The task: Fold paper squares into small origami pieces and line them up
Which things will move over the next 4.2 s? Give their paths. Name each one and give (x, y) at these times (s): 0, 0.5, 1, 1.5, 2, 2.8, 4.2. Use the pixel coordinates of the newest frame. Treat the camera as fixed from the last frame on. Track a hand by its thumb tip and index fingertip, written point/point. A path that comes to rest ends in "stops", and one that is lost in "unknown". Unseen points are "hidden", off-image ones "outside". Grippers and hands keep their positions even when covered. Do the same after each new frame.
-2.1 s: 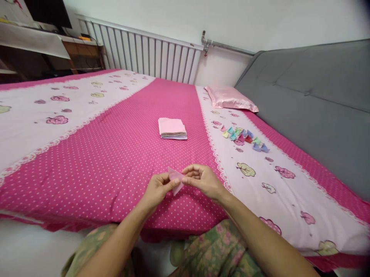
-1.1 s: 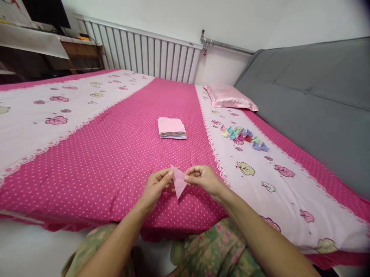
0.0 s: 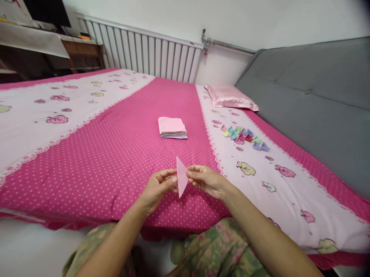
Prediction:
left hand: (179, 178)/(181, 171) (180, 181)/(181, 171) (183, 181)/(185, 170) (179, 183)/(183, 181) (179, 177)/(182, 168) (179, 178)/(177, 163) (188, 187)/(184, 192)
right hand: (187, 174)/(187, 171) (186, 172)/(186, 171) (182, 174)/(183, 175) (175, 184)/(180, 173) (187, 177)/(180, 171) (181, 180)/(180, 162) (185, 169)/(184, 173)

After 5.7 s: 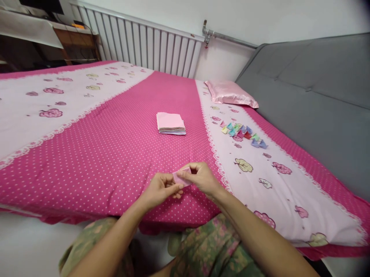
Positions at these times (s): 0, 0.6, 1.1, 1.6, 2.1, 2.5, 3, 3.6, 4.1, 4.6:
pink folded origami paper: (182, 176) (175, 167) (175, 182) (173, 183) (173, 181) (177, 177) (178, 176) (178, 174) (177, 175) (180, 180)
left hand: (186, 186)/(183, 191) (181, 176)/(180, 177) (177, 174)/(178, 178) (175, 173)/(175, 180) (174, 171)/(174, 180) (177, 176)/(182, 171) (178, 179)/(183, 169) (178, 173)/(182, 167) (177, 173)/(179, 173) (179, 177)/(177, 180)
right hand: (179, 172)/(179, 175) (181, 169)/(181, 170) (181, 180)/(181, 175) (179, 192)/(171, 180) (178, 184)/(170, 179) (178, 176)/(176, 177) (178, 175)/(177, 177) (180, 169)/(181, 169) (178, 172)/(180, 167) (179, 171)/(181, 172)

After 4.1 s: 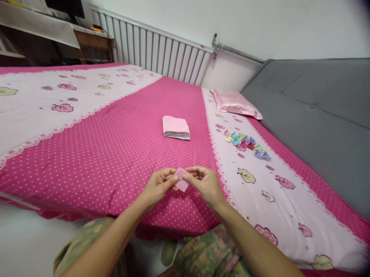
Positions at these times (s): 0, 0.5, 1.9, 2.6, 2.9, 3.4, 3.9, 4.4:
pink folded origami paper: (182, 179) (185, 185) (181, 178) (183, 172) (184, 169) (181, 172) (179, 175) (182, 171)
left hand: (182, 178)/(183, 177) (184, 181)/(181, 185) (180, 176)/(180, 181) (176, 171)/(177, 175) (179, 175)/(179, 175) (180, 176)/(179, 166) (180, 181)/(181, 171) (180, 177)/(177, 173)
right hand: (183, 176)/(185, 172) (184, 175)/(185, 177) (185, 176)/(186, 180) (181, 178)/(181, 175) stops

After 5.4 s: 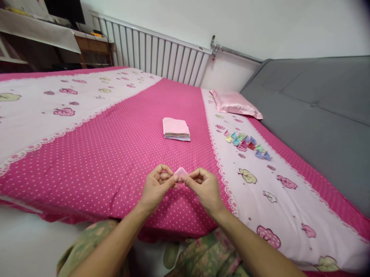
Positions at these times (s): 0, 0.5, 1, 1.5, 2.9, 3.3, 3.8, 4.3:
pink folded origami paper: (181, 175) (183, 176) (184, 180) (185, 181) (181, 175) (179, 174) (178, 172) (178, 178)
left hand: (180, 177)/(174, 173) (180, 178)/(182, 170) (181, 182)/(184, 173) (183, 180)/(185, 174) (183, 180)/(182, 176) (183, 181)/(182, 166) (183, 178)/(182, 165) (183, 178)/(188, 172)
right hand: (183, 177)/(187, 179) (184, 176)/(186, 172) (185, 175)/(182, 176) (184, 175)/(187, 180) (185, 177)/(187, 172) (186, 176)/(186, 172) (184, 177)/(183, 172) (181, 181)/(177, 173)

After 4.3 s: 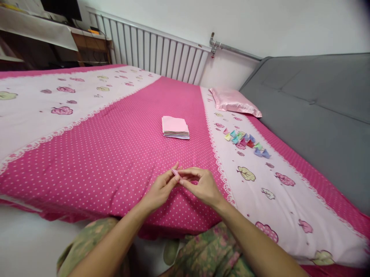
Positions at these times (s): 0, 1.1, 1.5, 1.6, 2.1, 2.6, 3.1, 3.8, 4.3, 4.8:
left hand: (181, 175)/(187, 169) (183, 179)/(189, 170) (183, 185)/(185, 166) (184, 184)/(183, 164) (181, 176)/(183, 173) (181, 176)/(183, 173) (187, 183)/(185, 183) (187, 184)/(183, 189) (183, 179)/(180, 186) (185, 182)/(181, 190)
right hand: (180, 179)/(176, 171) (184, 179)/(177, 173) (185, 180)/(177, 176) (186, 179)/(177, 175) (188, 176)/(180, 171) (188, 177)/(176, 169) (182, 177)/(181, 173) (183, 175)/(184, 177) (182, 177)/(187, 182) (182, 177)/(183, 179)

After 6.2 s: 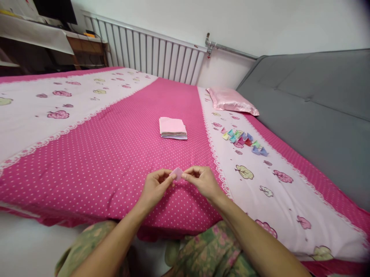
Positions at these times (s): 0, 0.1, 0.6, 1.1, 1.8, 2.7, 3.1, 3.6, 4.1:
pink folded origami paper: (177, 174) (177, 175) (178, 176) (177, 178) (176, 179) (176, 181) stops
left hand: (177, 175)/(177, 177) (177, 175)/(176, 178) (177, 177)/(177, 179) (177, 178)/(176, 177) (176, 180)/(177, 180) (174, 180)/(176, 180) (173, 181)/(176, 181) (168, 178)/(170, 179) (165, 179)/(168, 180)

